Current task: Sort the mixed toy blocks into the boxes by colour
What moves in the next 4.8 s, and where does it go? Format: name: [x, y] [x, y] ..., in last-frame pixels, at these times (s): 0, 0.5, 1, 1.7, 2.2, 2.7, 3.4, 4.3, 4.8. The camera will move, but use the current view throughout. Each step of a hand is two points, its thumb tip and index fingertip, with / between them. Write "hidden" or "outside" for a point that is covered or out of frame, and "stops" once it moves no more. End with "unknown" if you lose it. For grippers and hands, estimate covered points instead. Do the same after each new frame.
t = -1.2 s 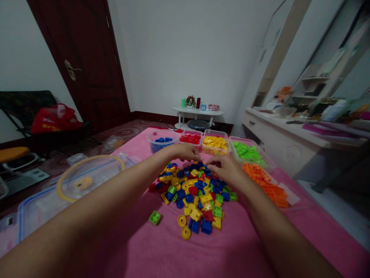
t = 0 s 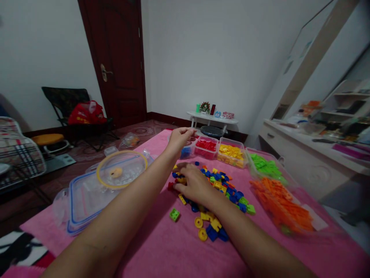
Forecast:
handful of blue blocks: hidden hidden hidden hidden hidden [228, 166] [231, 186] [228, 173] [212, 166]
left hand: [195, 131]/[197, 133] [190, 134]/[192, 135] [189, 136]/[191, 138] [190, 137]/[192, 138] [200, 156]/[202, 156] [217, 180]/[218, 172] [223, 217]/[228, 211] [203, 181]/[205, 176] [211, 155]/[216, 162]
right hand: [175, 188]/[173, 174] [182, 175]/[180, 173] [161, 221]/[159, 203] [174, 177]/[174, 173] [223, 171]/[218, 168] [228, 174]/[223, 168] [235, 194]/[233, 190] [227, 179]/[222, 175] [213, 164]/[212, 153]

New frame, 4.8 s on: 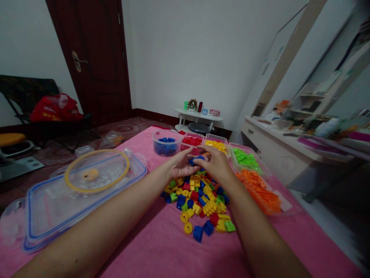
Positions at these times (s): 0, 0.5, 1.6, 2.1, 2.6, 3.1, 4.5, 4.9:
handful of blue blocks: [197, 161] [179, 131] hidden hidden hidden hidden hidden hidden
handful of yellow blocks: hidden hidden hidden [204, 170] [201, 178] [199, 169] [203, 158] [218, 143]
left hand: [195, 149]/[201, 157] [182, 127]/[182, 127] [187, 170]/[191, 166] [193, 177]/[196, 176] [175, 183]/[177, 176] [180, 180]/[180, 174] [195, 164]/[200, 146] [188, 160]/[193, 151]
right hand: [197, 159]/[197, 147] [207, 151]/[206, 149] [199, 184]/[193, 173] [205, 177]/[200, 172] [201, 187]/[197, 179] [196, 174]/[197, 174] [204, 152]/[206, 151] [214, 137]/[217, 137]

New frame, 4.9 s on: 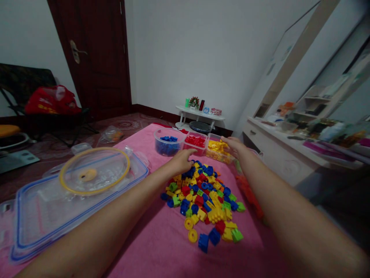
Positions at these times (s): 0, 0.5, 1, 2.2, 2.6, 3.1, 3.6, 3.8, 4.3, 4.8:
small green block: hidden hidden hidden [178, 191] [202, 161] [209, 159] [207, 165] [209, 164] [247, 145] hidden
small green block: hidden hidden hidden hidden hidden [191, 156] [205, 160] [209, 161] [249, 142] hidden
left hand: [192, 162]/[198, 152] [180, 167]/[185, 165] [180, 158]/[183, 157] [178, 163]/[183, 162] [183, 158]/[187, 156] [188, 156]/[194, 154] [204, 156]/[209, 154] [208, 157]/[215, 153] [205, 156]/[211, 152] [200, 159]/[205, 157]
right hand: [219, 138]/[223, 138] [207, 172]/[204, 172] [179, 192]/[166, 187] [181, 196]/[177, 191] [201, 166]/[202, 162] [206, 162]/[208, 161] [209, 156]/[208, 158] [211, 155]/[208, 157] [251, 143]/[246, 143] [250, 150]/[251, 149]

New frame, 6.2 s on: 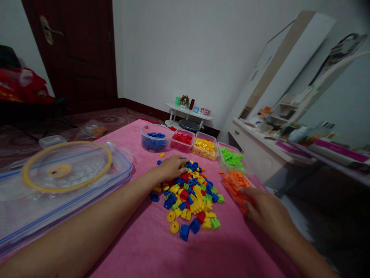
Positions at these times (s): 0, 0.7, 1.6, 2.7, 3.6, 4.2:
clear box of orange blocks: [238, 190] [235, 191] [246, 194] [234, 180] [245, 181] [245, 181]
left hand: [188, 170]/[190, 162] [188, 170]/[190, 161] [188, 170]/[190, 162] [187, 171]/[189, 161] [171, 162]/[172, 162] [154, 182]/[157, 177]
right hand: [248, 200]/[241, 194] [216, 166]/[212, 165] [250, 188]/[252, 186] [247, 188]/[243, 182] [191, 176]/[188, 174] [187, 212]/[184, 199]

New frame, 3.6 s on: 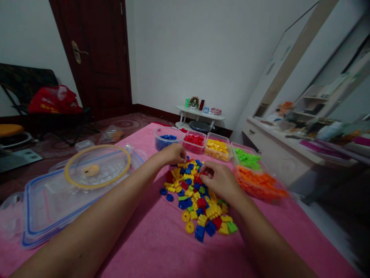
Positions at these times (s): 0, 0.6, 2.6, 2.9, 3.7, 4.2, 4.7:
left hand: [184, 163]/[185, 163] [169, 182]/[171, 178] [211, 129]/[209, 133] [210, 151]/[211, 152] [188, 167]/[196, 165] [195, 172]/[195, 172] [196, 172]/[197, 172]
right hand: [205, 177]/[202, 175] [202, 213]/[198, 200] [219, 166]/[214, 165] [204, 205]/[199, 198] [218, 179]/[215, 177] [218, 176]/[216, 176] [221, 176]/[218, 171]

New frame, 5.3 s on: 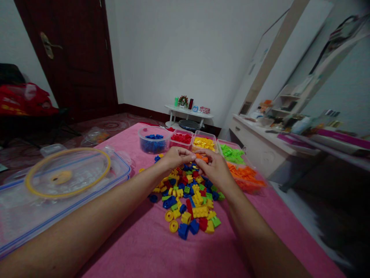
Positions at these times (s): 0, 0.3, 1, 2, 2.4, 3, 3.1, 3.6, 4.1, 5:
small orange blocks: [202, 158] [234, 154] hidden hidden hidden hidden hidden hidden hidden hidden
small orange piece: hidden hidden hidden hidden hidden hidden [202, 167] [195, 165] [192, 166] hidden
left hand: [199, 158]/[195, 160] [198, 166]/[198, 168] [194, 166]/[190, 168] [180, 167]/[189, 165] [178, 168]/[180, 169] [177, 175]/[180, 174] [175, 176]/[181, 175] [183, 168]/[188, 163] [189, 167]/[192, 155] [175, 169]/[175, 167]
right hand: [197, 159]/[194, 153] [230, 156]/[229, 150] [224, 161]/[226, 156] [200, 170]/[192, 161] [199, 171]/[193, 165] [202, 171]/[200, 168] [200, 172]/[200, 168] [193, 165]/[193, 167] [190, 166]/[188, 161] [233, 162]/[231, 159]

